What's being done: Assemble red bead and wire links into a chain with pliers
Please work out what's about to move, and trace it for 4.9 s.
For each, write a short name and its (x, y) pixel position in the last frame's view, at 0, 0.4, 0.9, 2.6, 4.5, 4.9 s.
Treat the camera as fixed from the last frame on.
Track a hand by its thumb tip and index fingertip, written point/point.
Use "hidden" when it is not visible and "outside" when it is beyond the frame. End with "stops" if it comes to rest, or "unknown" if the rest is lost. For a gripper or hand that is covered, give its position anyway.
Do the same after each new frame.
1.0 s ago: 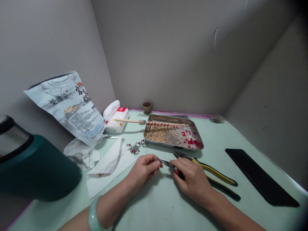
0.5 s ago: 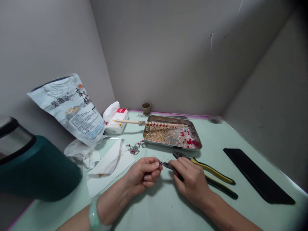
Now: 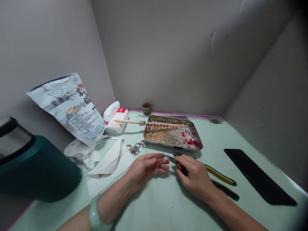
small black-handled pliers: (177, 164) (174, 167) (171, 183) stops
red bead and wire chain: (158, 166) (159, 160) (156, 160) hidden (160, 173) (159, 161)
large yellow and green pliers: (211, 175) (211, 175) (211, 175) (211, 175) (211, 175) (186, 161)
folded white paper towel: (109, 164) (109, 164) (109, 164) (100, 164) (109, 163) (109, 163)
left hand: (160, 160)/(165, 158) (162, 160)/(162, 159) (159, 157)/(159, 156) (163, 171)/(169, 161) (163, 168)/(165, 167) (161, 160)/(165, 161)
right hand: (178, 166)/(174, 165) (171, 172)/(168, 164) (179, 163)/(164, 161) (109, 154)/(122, 152) outside/(202, 206) (189, 159)/(184, 158)

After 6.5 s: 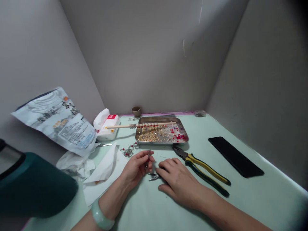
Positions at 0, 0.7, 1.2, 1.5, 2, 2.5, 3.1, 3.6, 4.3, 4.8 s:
small black-handled pliers: (157, 176) (173, 159) (165, 162) (164, 163) (164, 164) (164, 164) (164, 165) (166, 168) (165, 165) (165, 164)
red bead and wire chain: (148, 161) (148, 155) (150, 156) stops
left hand: (150, 157)/(152, 153) (149, 156)/(150, 153) (150, 154)/(151, 155) (152, 156)/(151, 157) (153, 156)/(154, 159) stops
right hand: (159, 188)/(158, 176) (174, 149)/(166, 152) (165, 162)/(159, 161) (164, 163)/(159, 164) (163, 164)/(161, 169) (163, 164)/(164, 174) (163, 165)/(160, 168) (162, 163)/(159, 171) (164, 167)/(160, 165) (164, 167)/(160, 165)

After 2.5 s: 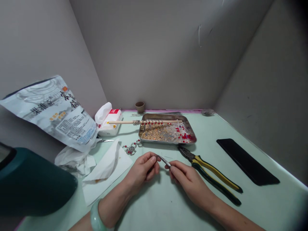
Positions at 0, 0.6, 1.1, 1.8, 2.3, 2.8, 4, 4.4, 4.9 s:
right hand: (170, 167)/(171, 177) (170, 168)/(166, 171) (170, 165)/(165, 174) (172, 170)/(167, 168) (171, 170)/(167, 167) (171, 170)/(166, 168) (172, 165)/(169, 171) (171, 168)/(166, 167) (172, 169)/(167, 171)

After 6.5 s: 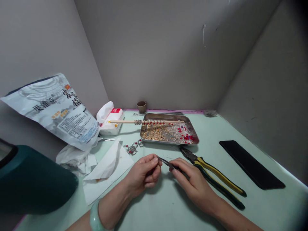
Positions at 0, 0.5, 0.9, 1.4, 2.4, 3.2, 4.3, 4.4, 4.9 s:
right hand: (173, 170)/(167, 168) (175, 171)/(172, 173) (173, 168)/(171, 175) (174, 167)/(169, 170) (171, 168)/(167, 172) (173, 167)/(171, 172) (172, 170)/(167, 172) (172, 170)/(167, 172) (172, 170)/(168, 176)

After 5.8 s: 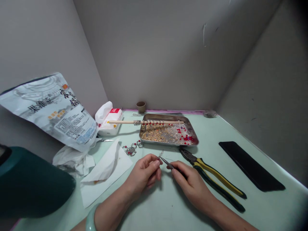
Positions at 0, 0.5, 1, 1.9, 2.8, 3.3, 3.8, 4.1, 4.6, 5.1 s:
red bead and wire chain: (160, 157) (160, 157) (160, 157) (160, 157) (159, 158) (159, 158) (155, 161) (156, 162) (158, 158) (160, 157)
left hand: (162, 160)/(161, 165) (162, 160)/(161, 164) (161, 161)/(161, 166) (161, 160)/(162, 169) (159, 160)/(157, 170) (157, 160)/(156, 171) (154, 155)/(155, 170) (155, 158)/(156, 172) (157, 157)/(162, 168) (159, 160)/(162, 168)

